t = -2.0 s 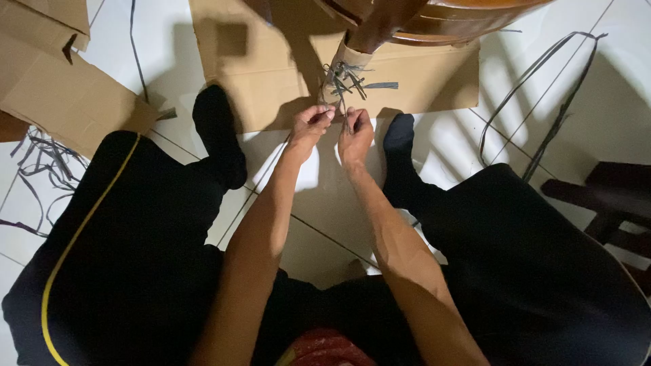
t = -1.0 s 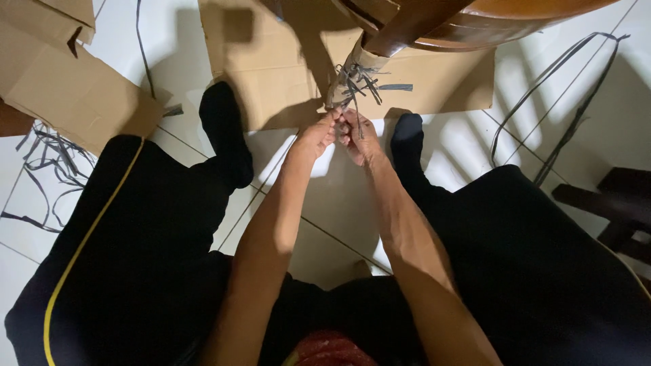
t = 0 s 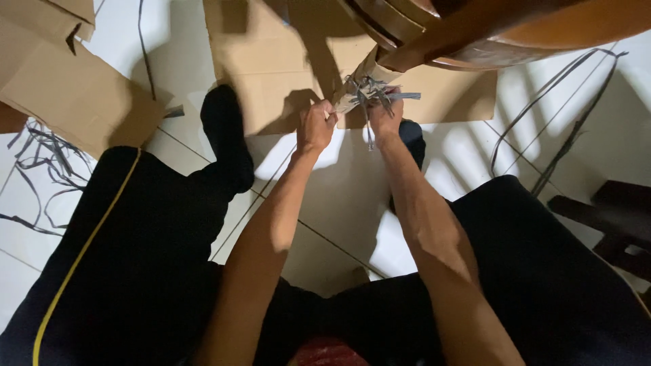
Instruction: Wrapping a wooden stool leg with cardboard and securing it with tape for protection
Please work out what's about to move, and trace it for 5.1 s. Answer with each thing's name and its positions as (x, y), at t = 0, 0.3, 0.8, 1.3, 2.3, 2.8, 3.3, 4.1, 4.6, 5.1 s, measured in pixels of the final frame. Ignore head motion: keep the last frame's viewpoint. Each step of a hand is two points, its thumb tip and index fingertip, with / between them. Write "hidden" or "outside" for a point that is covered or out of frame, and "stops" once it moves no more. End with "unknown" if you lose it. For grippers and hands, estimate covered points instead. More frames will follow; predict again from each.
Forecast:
left hand: (335, 117)/(334, 114) (336, 115)/(336, 110) (345, 106)/(342, 107) (342, 107)/(341, 105) (344, 104)/(342, 102) (345, 104)/(338, 100) (346, 102)/(343, 99) (341, 108)/(339, 104) stops
right hand: (378, 97)/(378, 93) (345, 107)/(357, 101) (358, 107)/(359, 106) (361, 117)/(359, 101) (355, 101)/(354, 108) (344, 110)/(345, 116) (350, 99)/(354, 108) (353, 108)/(351, 111) (349, 102)/(350, 107) (341, 107)/(343, 103)

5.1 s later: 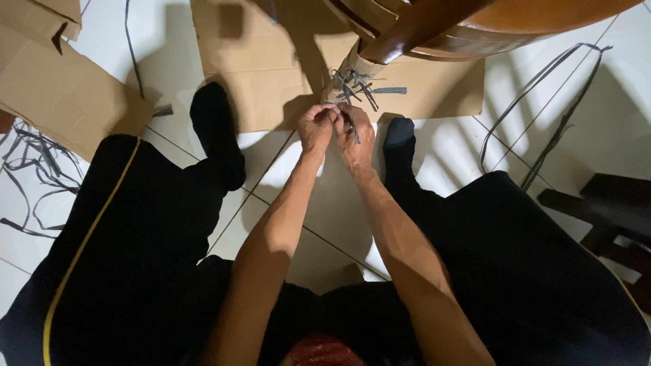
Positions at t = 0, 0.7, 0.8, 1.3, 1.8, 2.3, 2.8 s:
black plastic tie string: (338, 109) (344, 107) (344, 107) (340, 107) (341, 112) (349, 107) (360, 112)
left hand: (339, 112)/(337, 108) (339, 112)/(338, 107) (341, 111)/(338, 108) (339, 110)/(336, 112) (330, 111)/(336, 120) (326, 104)/(331, 107) (309, 77)/(303, 85)
right hand: (339, 111)/(340, 107) (344, 107)/(344, 114) (344, 107)/(344, 116) (349, 104)/(348, 113) (346, 108)/(343, 117) (373, 103)/(370, 111) (531, 84)/(522, 83)

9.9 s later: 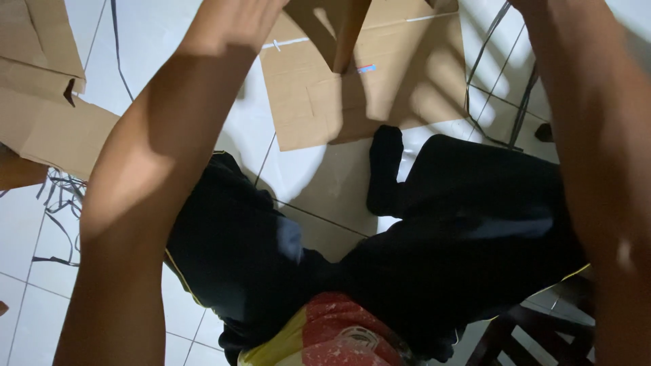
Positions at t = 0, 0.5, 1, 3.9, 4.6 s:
creased cardboard wrap piece: hidden hidden hidden (55, 116) (122, 112)
rolled cardboard piece: hidden hidden hidden outside (2, 56)

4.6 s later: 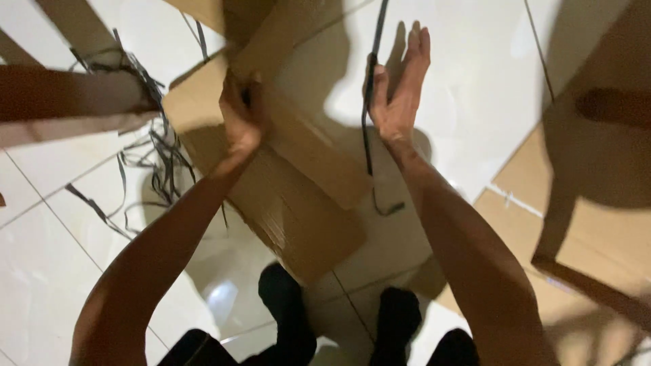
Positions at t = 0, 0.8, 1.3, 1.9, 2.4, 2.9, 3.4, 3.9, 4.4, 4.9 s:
creased cardboard wrap piece: (310, 147) (395, 213) (444, 243) (414, 314) (404, 286) (568, 317) (584, 273) (571, 257) (580, 255) (577, 259)
rolled cardboard piece: (273, 41) (297, 123) (307, 165) (378, 196) stops
left hand: (258, 78)/(254, 77) (303, 196)/(304, 190) (304, 200)/(302, 198) (405, 265)/(409, 272) (421, 290)/(391, 267) (529, 320)/(529, 277) (550, 266)/(556, 228) (532, 257)/(537, 224) (512, 243)/(518, 222) (537, 257)/(538, 240)
right hand: (381, 70)/(414, 30) (461, 238)/(457, 224) (496, 277)/(500, 268) (466, 293)/(461, 292) (437, 297)/(425, 279) (566, 354)/(615, 352) (607, 307)/outside (588, 295)/(605, 282) (597, 278)/(637, 287) (572, 270)/(598, 266)

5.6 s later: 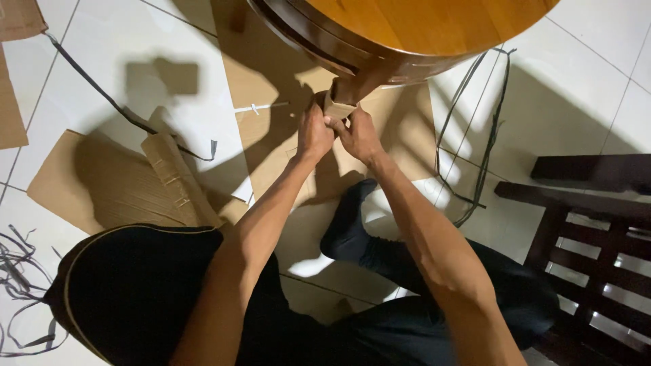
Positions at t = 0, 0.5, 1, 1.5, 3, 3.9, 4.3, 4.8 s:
creased cardboard wrap piece: (339, 104) (335, 109) (333, 113) (343, 109) (325, 105) (326, 95) (316, 100) (329, 110)
flat rectangular cardboard sheet: (107, 185) (107, 185) (107, 185) (107, 185) (120, 206) (105, 186) stops
short black plastic tie string: hidden hidden hidden hidden (83, 284) (59, 205) (182, 152) (300, 98)
left hand: (326, 123)/(323, 105) (334, 122)/(327, 111) (341, 131)/(336, 115) (343, 131)/(335, 113) (120, 282)/(113, 280) (81, 231)/(80, 222) (191, 164)/(186, 153) (325, 130)/(309, 107)
right hand: (328, 119)/(335, 112) (312, 100)/(335, 86) (319, 103)/(329, 92) (319, 104)/(332, 87) (320, 75)/(328, 83) (324, 67)/(332, 79) (305, 77)/(315, 67) (315, 100)/(324, 89)

